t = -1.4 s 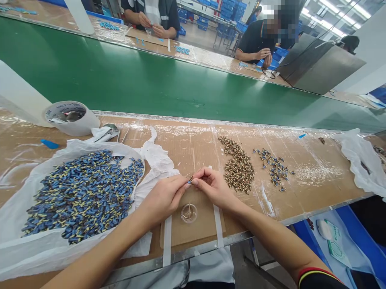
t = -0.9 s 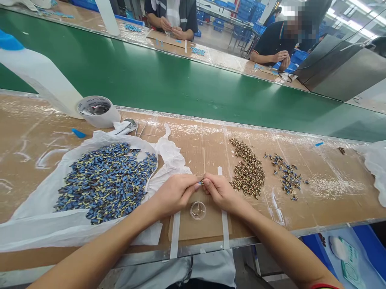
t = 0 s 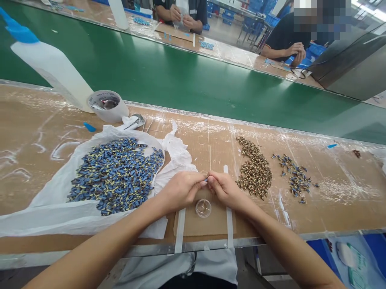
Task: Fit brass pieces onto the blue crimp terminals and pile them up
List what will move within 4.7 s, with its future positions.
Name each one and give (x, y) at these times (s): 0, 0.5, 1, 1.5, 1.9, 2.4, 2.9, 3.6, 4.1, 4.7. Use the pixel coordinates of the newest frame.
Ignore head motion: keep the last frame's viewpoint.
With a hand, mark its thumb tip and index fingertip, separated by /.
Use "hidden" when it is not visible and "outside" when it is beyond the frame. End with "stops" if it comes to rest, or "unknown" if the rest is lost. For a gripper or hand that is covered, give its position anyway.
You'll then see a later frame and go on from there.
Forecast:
blue terminal with brass piece: (207, 180) (206, 177) (288, 157) hidden hidden hidden hidden hidden hidden hidden
blue crimp terminal: hidden hidden hidden (151, 152) (148, 143) (158, 145) (163, 145) stops
pile of blue-and-brass terminals: (296, 177) (296, 177) (296, 177) (296, 177) (296, 177) (296, 177) (296, 177) (297, 171) (285, 163) (260, 142)
pile of brass pieces: (255, 170) (255, 170) (255, 170) (255, 170) (255, 170) (247, 170) (244, 173) (242, 175) stops
left hand: (204, 183)/(201, 192) (204, 181)/(200, 189) (159, 145)/(155, 145) (150, 151)/(146, 154) (149, 144)/(145, 144) (158, 147)/(157, 148) (164, 147)/(164, 149) (164, 144)/(162, 143) (166, 143)/(163, 143) (166, 146)/(163, 146)
right hand: (208, 179)/(212, 190) (208, 180)/(209, 182) (284, 157)/(284, 163) (289, 152)/(286, 156) (267, 147)/(260, 145) (251, 152)/(242, 147) (255, 138)/(243, 131) (287, 183)/(302, 165) (276, 170)/(293, 151) (252, 146)/(256, 132)

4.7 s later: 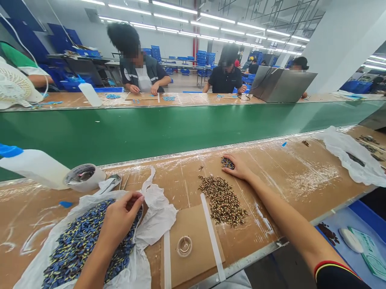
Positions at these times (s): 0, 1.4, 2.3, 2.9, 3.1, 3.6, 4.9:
blue crimp terminal: (143, 197) (142, 204) (146, 203) (143, 200) (144, 200) (143, 200) (183, 213)
pile of blue-and-brass terminals: (228, 164) (218, 167) stops
pile of brass pieces: (222, 200) (226, 207) (226, 205) (226, 207) (226, 207) (225, 212) (226, 205)
left hand: (145, 198)/(143, 199) (143, 205)/(144, 200) (147, 203)/(148, 202) (145, 202)/(146, 198) (144, 202)/(147, 198) (145, 201)/(146, 199) (182, 214)/(181, 218)
right hand: (223, 169)/(222, 156) (203, 190)/(199, 182) (231, 186)/(220, 187) (224, 181)/(211, 182) (218, 179)/(206, 181) (210, 206)/(201, 200) (183, 214)/(186, 213)

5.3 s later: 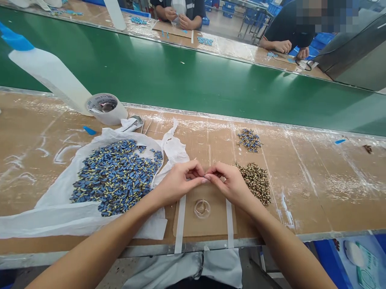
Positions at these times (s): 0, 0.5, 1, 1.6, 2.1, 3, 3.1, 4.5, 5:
thin wooden toothpick: (203, 206) (203, 206) (204, 206) (203, 206) (211, 173) (209, 175) (209, 175) (202, 208) (202, 208)
right hand: (206, 176)/(207, 180) (208, 176)/(209, 179) (206, 210)/(205, 205) (205, 203)/(206, 206) (219, 172)/(219, 171) (215, 175)/(214, 175) (215, 175)/(213, 176) (217, 196)/(207, 183) (228, 171)/(227, 170)

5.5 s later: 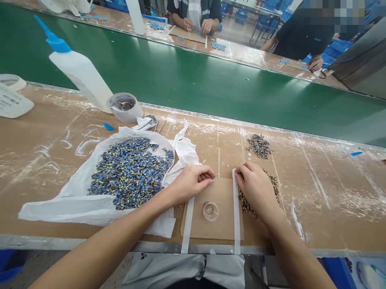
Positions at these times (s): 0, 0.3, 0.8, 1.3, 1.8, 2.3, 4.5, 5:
blue crimp terminal: (213, 179) (213, 179) (214, 175) (216, 171) (215, 171) (214, 170) hidden (209, 181)
small brass piece: hidden hidden (232, 165) (222, 168) (219, 167) (218, 167) hidden (209, 177)
left hand: (212, 181)/(216, 181) (213, 180)/(216, 181) (213, 178)/(217, 177) (213, 172)/(217, 174) (213, 172)/(216, 174) (210, 173)/(213, 174) unknown
right hand: (238, 173)/(237, 175) (238, 169)/(236, 172) (234, 167)/(231, 166) (225, 170)/(222, 168) (221, 172)/(220, 172) (219, 172)/(219, 173) unknown

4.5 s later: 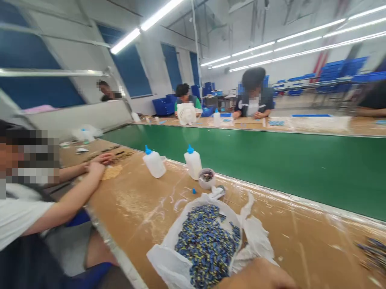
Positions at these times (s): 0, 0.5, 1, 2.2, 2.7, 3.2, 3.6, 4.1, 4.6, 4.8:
blue crimp terminal: hidden outside (303, 288) (310, 287) outside outside outside outside hidden hidden
small brass piece: hidden (300, 285) (305, 284) (313, 284) (314, 286) outside outside outside hidden hidden

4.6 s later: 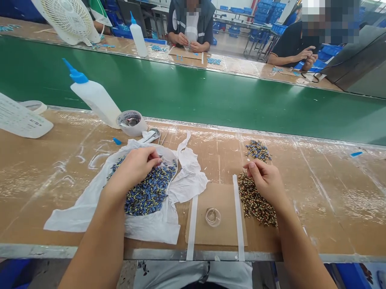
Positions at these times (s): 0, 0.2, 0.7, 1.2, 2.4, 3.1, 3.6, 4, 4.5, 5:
blue crimp terminal: (162, 159) (165, 159) (167, 159) (196, 171) (218, 186) (218, 184) stops
thin wooden toothpick: (213, 215) (213, 215) (213, 215) (213, 215) (224, 198) (225, 181) (225, 183) (229, 200) (214, 214) (214, 214)
left hand: (162, 160)/(157, 164) (168, 160)/(161, 164) (168, 161)/(171, 159) (197, 173)/(200, 172) (218, 186)/(222, 191) (219, 185)/(221, 191) (219, 186)/(221, 191) (218, 185)/(222, 190) (216, 184)/(220, 183) (217, 185)/(222, 187)
right hand: (250, 165)/(245, 171) (247, 167)/(244, 174) (237, 174)/(237, 181) (235, 177)/(233, 185) (230, 193)/(230, 194) (232, 181)/(233, 181) (230, 183)/(231, 184) (235, 195)/(236, 197) (249, 173)/(246, 174) (243, 176)/(241, 178)

